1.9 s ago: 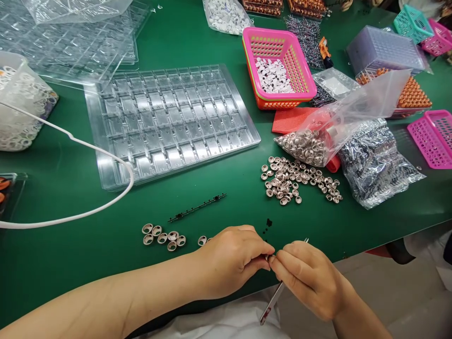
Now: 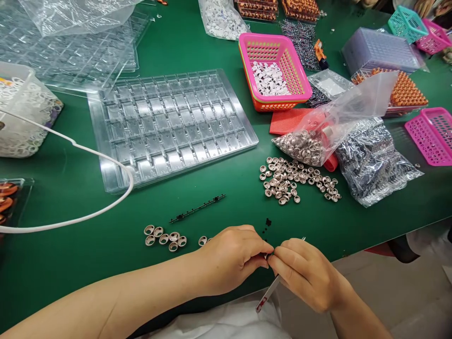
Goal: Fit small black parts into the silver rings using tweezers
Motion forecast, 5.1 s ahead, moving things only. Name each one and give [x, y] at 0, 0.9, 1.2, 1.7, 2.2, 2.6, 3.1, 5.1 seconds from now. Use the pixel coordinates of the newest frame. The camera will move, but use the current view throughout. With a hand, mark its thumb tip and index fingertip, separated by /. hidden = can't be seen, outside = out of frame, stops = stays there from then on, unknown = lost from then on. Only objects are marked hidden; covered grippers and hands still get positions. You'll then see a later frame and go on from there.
metal tweezers: [279, 278] [283, 276] [279, 273] [276, 271] [343, 256] [326, 247] [307, 254] hidden
silver ring: [269, 257] [268, 255] [266, 254] [265, 251] [264, 240] [258, 226] [258, 227] [262, 232]
left hand: [271, 259]/[276, 261] [274, 263]/[275, 256] [268, 261]/[273, 255] [267, 256]/[273, 253] [264, 246]/[270, 241] [257, 231]/[263, 224] [257, 231]/[263, 224] [263, 238]/[267, 229]
right hand: [285, 272]/[267, 264] [279, 265]/[270, 259] [279, 265]/[268, 259] [276, 260]/[266, 258] [346, 255]/[309, 239] [320, 250]/[303, 237] [284, 247]/[286, 241] unknown

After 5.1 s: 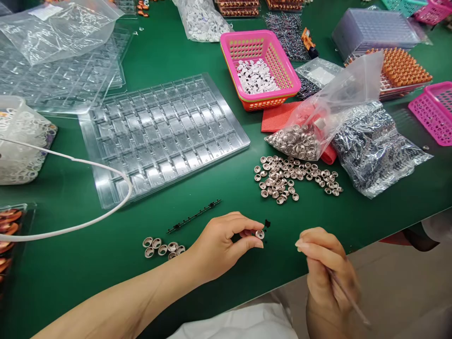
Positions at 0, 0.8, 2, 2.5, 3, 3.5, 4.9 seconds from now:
silver ring: [260, 234] [266, 254] [267, 258] [267, 259] [266, 258] [266, 254] [264, 248]
left hand: [261, 241]/[265, 231] [270, 262]/[276, 254] [272, 265]/[279, 257] [272, 264]/[279, 257] [272, 261]/[279, 258] [271, 259]/[276, 254] [268, 254]/[272, 247]

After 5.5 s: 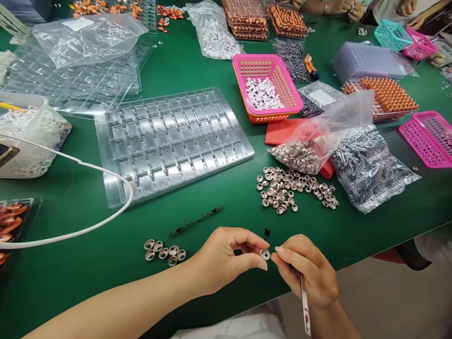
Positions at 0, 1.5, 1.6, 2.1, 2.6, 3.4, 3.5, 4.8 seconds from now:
metal tweezers: [304, 292] [287, 297] [286, 298] [291, 294] [294, 280] stops
silver ring: [265, 254] [265, 263] [265, 264] [264, 251] stops
left hand: [268, 265]/[268, 255] [269, 268]/[275, 262] [269, 267]/[275, 262] [270, 261]/[268, 250] [269, 261]/[268, 250] [269, 259]/[271, 252] stops
right hand: [280, 256]/[279, 251] [286, 289]/[263, 273] [286, 286]/[263, 273] [280, 264]/[268, 255] [274, 254]/[271, 250] stops

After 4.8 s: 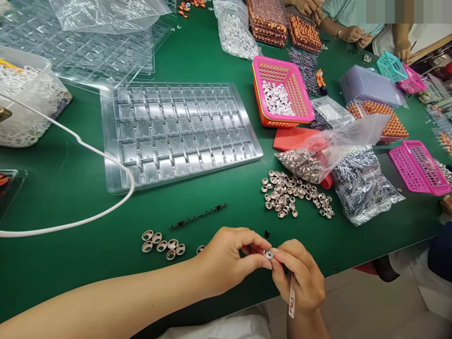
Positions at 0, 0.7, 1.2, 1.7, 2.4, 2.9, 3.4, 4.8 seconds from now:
metal tweezers: [292, 284] [296, 279] [293, 277] [313, 269] [351, 267] [351, 267] [338, 257] [309, 251]
silver ring: [268, 254] [272, 253] [271, 252] [262, 245] hidden hidden hidden hidden
left hand: [272, 263]/[274, 256] [277, 257]/[276, 264] [283, 254]/[272, 266] [261, 251]/[262, 253] [282, 222]/[279, 217] [279, 217]/[278, 215] [274, 229]/[274, 230] [252, 234]/[258, 230]
right hand: [273, 257]/[273, 254] [274, 257]/[274, 253] [274, 256]/[272, 253] [294, 250]/[292, 246] [359, 266]/[329, 241] [355, 267]/[329, 247] [318, 249]/[321, 246] [288, 246]/[287, 241]

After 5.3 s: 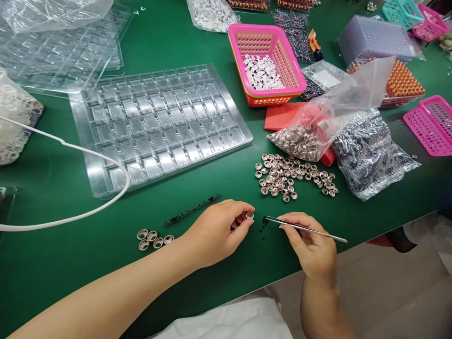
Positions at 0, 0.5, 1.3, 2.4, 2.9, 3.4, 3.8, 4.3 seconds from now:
metal tweezers: [307, 229] [305, 229] [306, 236] [272, 224] [281, 226] [293, 230] [301, 225] [316, 220]
right hand: [286, 227]/[285, 220] [284, 227]/[282, 222] [285, 233]/[283, 229] [268, 222]/[265, 226] [276, 225]/[273, 227] [284, 224]/[278, 225] [287, 223]/[287, 226] [302, 217]/[292, 213]

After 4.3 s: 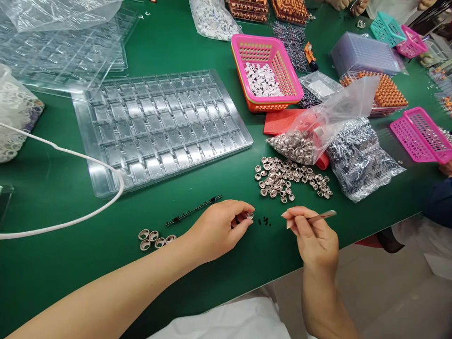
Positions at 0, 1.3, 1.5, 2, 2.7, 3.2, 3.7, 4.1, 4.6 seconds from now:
metal tweezers: [312, 219] [300, 234] [299, 234] [299, 236] [298, 239] [298, 240] [298, 239] [304, 238] [313, 240]
right hand: [299, 217]/[289, 213] [278, 231]/[278, 225] [278, 232]/[278, 225] [276, 233]/[277, 226] [276, 236]/[276, 228] [276, 235]/[275, 229] [275, 235]/[275, 230] [279, 232]/[281, 229] [287, 229]/[292, 228]

